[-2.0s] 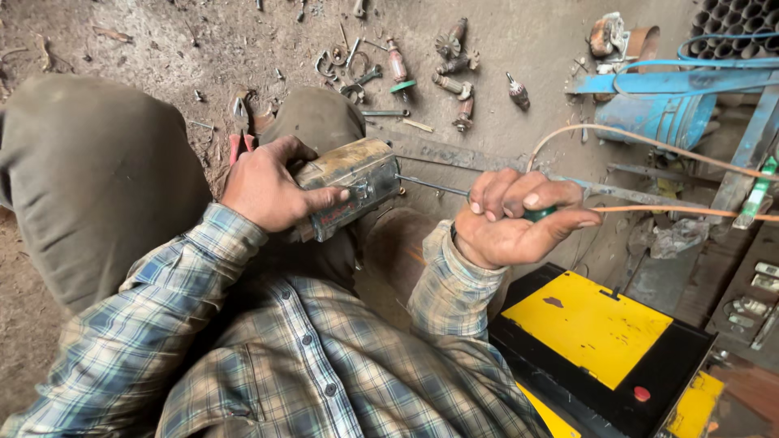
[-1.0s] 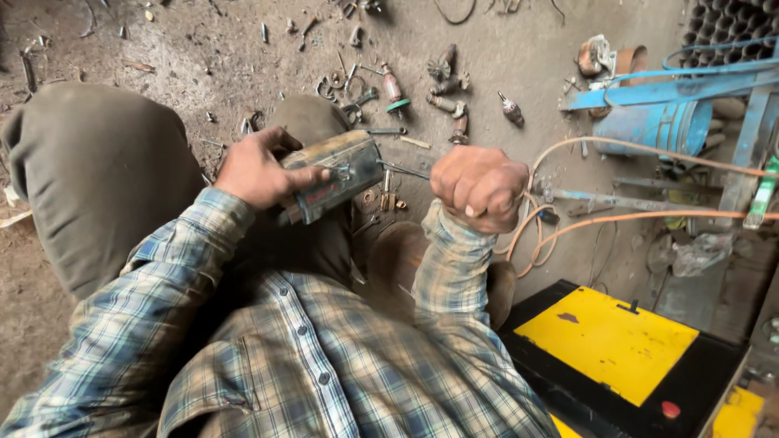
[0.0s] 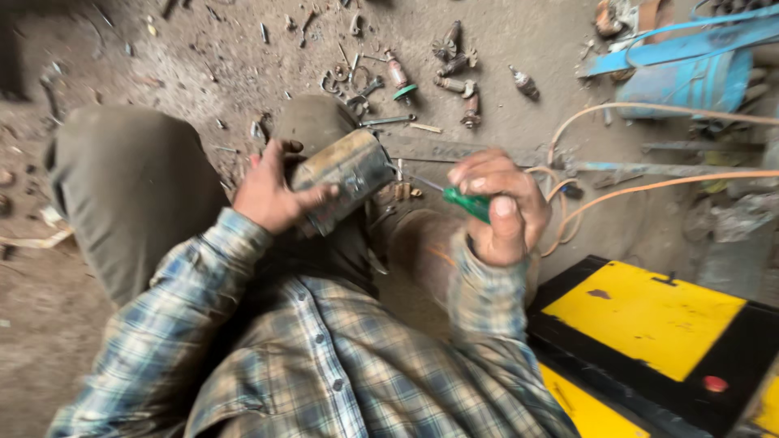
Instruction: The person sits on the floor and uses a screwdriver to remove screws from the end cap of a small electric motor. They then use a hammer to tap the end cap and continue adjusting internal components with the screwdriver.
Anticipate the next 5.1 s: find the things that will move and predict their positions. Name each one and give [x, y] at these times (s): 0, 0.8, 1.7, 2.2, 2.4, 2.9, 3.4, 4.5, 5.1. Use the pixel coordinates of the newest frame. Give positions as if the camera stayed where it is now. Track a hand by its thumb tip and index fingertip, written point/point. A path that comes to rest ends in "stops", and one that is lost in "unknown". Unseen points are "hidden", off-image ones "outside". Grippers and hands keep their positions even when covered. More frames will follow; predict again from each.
grey Bosch motor housing: [342, 180] [302, 193] [295, 196] [295, 201] [294, 197] [291, 199] [286, 196] [294, 232] [285, 228]
green-handled screwdriver: [450, 193] [415, 223] [408, 242] [412, 231] [412, 223] [406, 219] [402, 225] [366, 190] [371, 188]
left hand: [334, 192]/[291, 144] [322, 198]/[287, 130] [317, 215]/[302, 145] [313, 213]/[292, 146] [313, 210]/[291, 142] [310, 206]/[292, 148] [302, 208]/[286, 139] [318, 189]/[341, 148] [309, 185]/[309, 180]
right hand: [495, 203]/[476, 186] [434, 239]/[427, 218] [419, 256]/[410, 245] [424, 245]/[421, 232] [432, 243]/[430, 230] [421, 229]/[413, 220] [416, 235]/[420, 230] [390, 205]/[399, 208] [384, 193]/[413, 215]

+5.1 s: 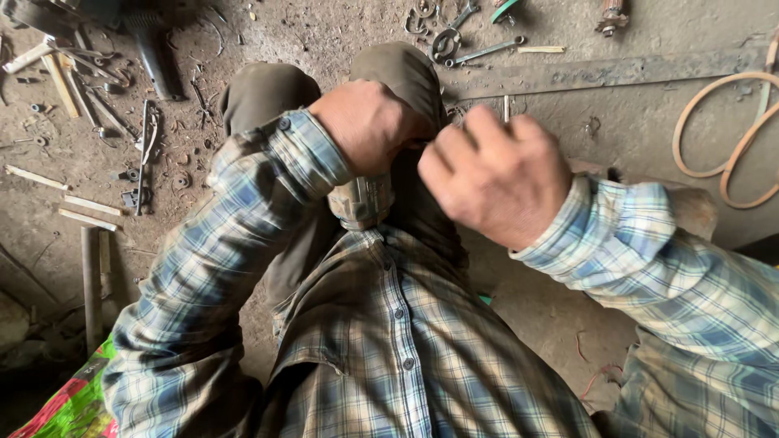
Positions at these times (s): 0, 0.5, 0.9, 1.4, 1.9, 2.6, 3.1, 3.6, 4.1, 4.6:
grey Bosch motor housing: [362, 195] [366, 192] [366, 199] [359, 193] [361, 196] [358, 196] [355, 170] [357, 157] [361, 162] [349, 160]
green-handled screwdriver: [424, 142] [468, 146] [459, 139] [449, 140] [459, 145] [464, 155] [512, 121] [373, 92] [374, 98] [445, 125]
left hand: [381, 150]/[381, 145] [392, 142]/[393, 131] [395, 142]/[394, 147] [411, 142]/[414, 123] [412, 140]/[430, 127] [418, 156]/[405, 135] [360, 102]/[353, 98] [337, 135]/[349, 106] [348, 139]/[355, 114] [329, 151]/[329, 82]
right hand: [441, 146]/[476, 168] [499, 170]/[536, 161] [504, 139]/[499, 162] [477, 162]/[506, 135] [506, 160]/[486, 160] [485, 172]/[479, 145] [504, 141]/[516, 129] [373, 127]/[366, 100] [375, 138]/[379, 120] [451, 155]/[438, 125]

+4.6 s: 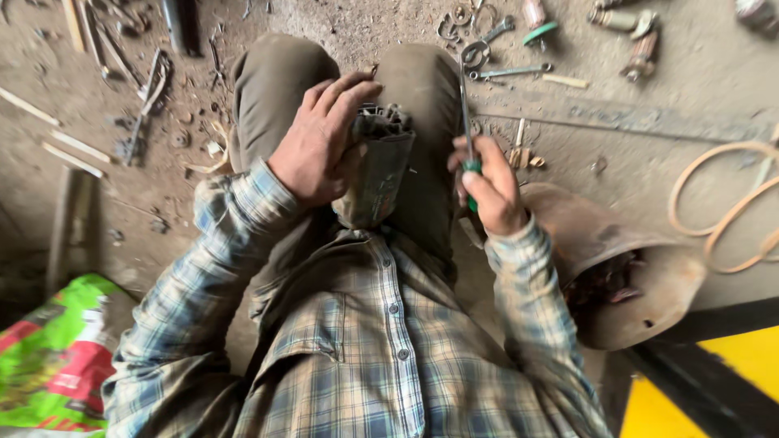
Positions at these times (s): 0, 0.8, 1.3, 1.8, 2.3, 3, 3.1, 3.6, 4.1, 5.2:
grey Bosch motor housing: [375, 165] [384, 168] [385, 169] [384, 169] [428, 184] [426, 185] [423, 168] [428, 141] [428, 145] [419, 140]
green-handled screwdriver: [469, 148] [470, 206] [472, 201] [513, 173] [462, 157] [508, 189] [526, 172] [623, 201] [570, 171] [393, 132]
left hand: [356, 152]/[374, 87] [375, 175]/[384, 108] [372, 169]/[384, 106] [365, 180]/[373, 119] [409, 197]/[395, 126] [405, 230]/[409, 136] [393, 207]/[405, 126] [409, 189]/[404, 106] [407, 203]/[400, 108] [399, 183]/[387, 104]
right hand: [469, 178]/[461, 147] [482, 227]/[482, 201] [507, 222]/[496, 196] [499, 193]/[516, 169] [441, 219]/[455, 157] [471, 212]/[497, 156] [502, 196]/[524, 152] [660, 209]/[710, 190] [701, 233]/[634, 150] [459, 171]/[444, 165]

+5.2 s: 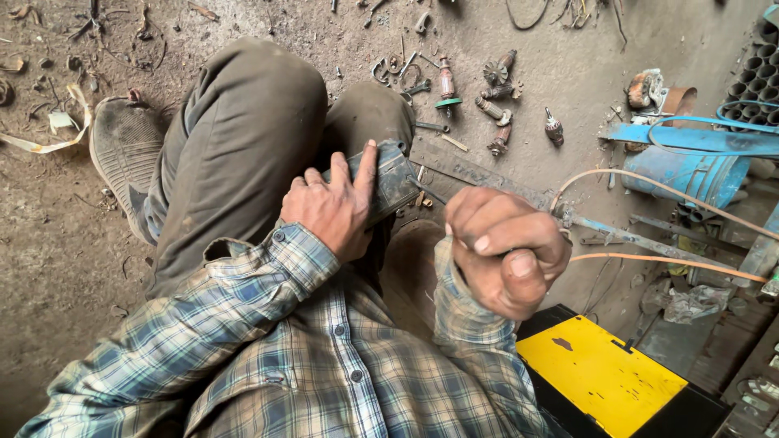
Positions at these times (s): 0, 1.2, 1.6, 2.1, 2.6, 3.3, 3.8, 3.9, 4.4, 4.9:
grey Bosch motor housing: [388, 180] hidden hidden [354, 199] [354, 181] [354, 154] [330, 240] [325, 244] [332, 247] [325, 250]
green-handled screwdriver: [441, 201] hidden hidden [400, 193] [389, 168] [414, 195] [435, 218] [430, 232] [434, 219] [433, 231]
left hand: [355, 215]/[366, 137] [370, 187]/[382, 172] [371, 200]/[378, 189] [371, 175]/[383, 162] [373, 160]/[382, 148] [378, 193]/[389, 178] [365, 198]/[390, 180] [365, 205]/[393, 179] [389, 202]/[397, 181] [377, 219]/[415, 193]
right hand: [512, 258]/[486, 245] [418, 198]/[404, 181] [424, 227]/[397, 219] [422, 163]/[392, 164] [400, 148]/[378, 133] [449, 226]/[425, 200] [387, 231]/[428, 196] [383, 245]/[433, 217] [396, 226]/[452, 202] [380, 244]/[421, 223]

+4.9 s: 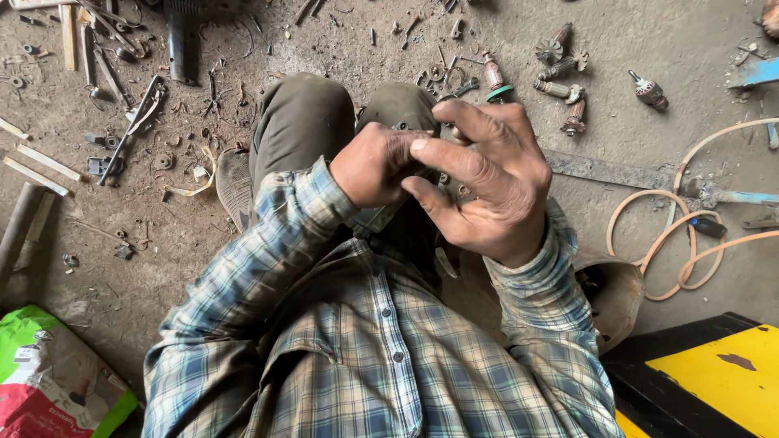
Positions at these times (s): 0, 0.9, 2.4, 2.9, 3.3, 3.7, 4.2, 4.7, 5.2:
grey Bosch motor housing: [377, 215] [378, 215] hidden [406, 162] [406, 162] [406, 162] [406, 162] [406, 162] [398, 174]
green-handled screwdriver: [440, 153] [439, 170] [517, 159] [546, 207] [566, 240] [413, 171] [412, 182] [414, 183] [459, 176]
left hand: [420, 183]/[446, 149] [426, 183]/[423, 157] [452, 176]/[470, 134] [370, 239]/[394, 219] [298, 164]/[304, 149] [357, 152]/[358, 137] [352, 169]/[353, 158] [396, 167]/[404, 169] [385, 215]/[371, 135]
right hand: [404, 182]/[422, 143] [405, 193]/[436, 144] [595, 136]/[607, 129] [427, 248]/[425, 220] [554, 242]/[560, 226] [422, 196]/[433, 167] [424, 202]/[435, 173] [428, 208]/[436, 182] [467, 202]/[473, 179]

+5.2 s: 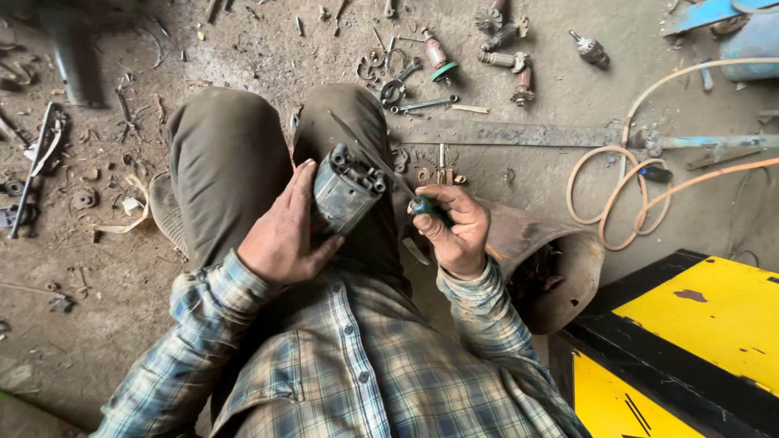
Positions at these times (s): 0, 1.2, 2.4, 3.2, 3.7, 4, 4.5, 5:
grey Bosch motor housing: [344, 195] [352, 181] [377, 155] [371, 151] [371, 156] [371, 157] [371, 149] [359, 130]
green-handled screwdriver: [408, 191] [421, 220] [468, 101] [458, 180] [448, 200] [449, 198] [433, 193] [413, 201]
left hand: [338, 239]/[309, 159] [388, 211]/[385, 176] [342, 166]/[313, 139] [362, 195]/[325, 123] [363, 201]/[330, 126] [365, 200]/[333, 128] [371, 199]/[332, 127] [368, 173]/[309, 119]
right hand: [418, 218]/[423, 191] [432, 237]/[427, 214] [441, 117]/[451, 101] [468, 197]/[471, 173] [470, 221]/[457, 197] [474, 219]/[458, 197] [456, 219]/[455, 199] [434, 227]/[424, 205]

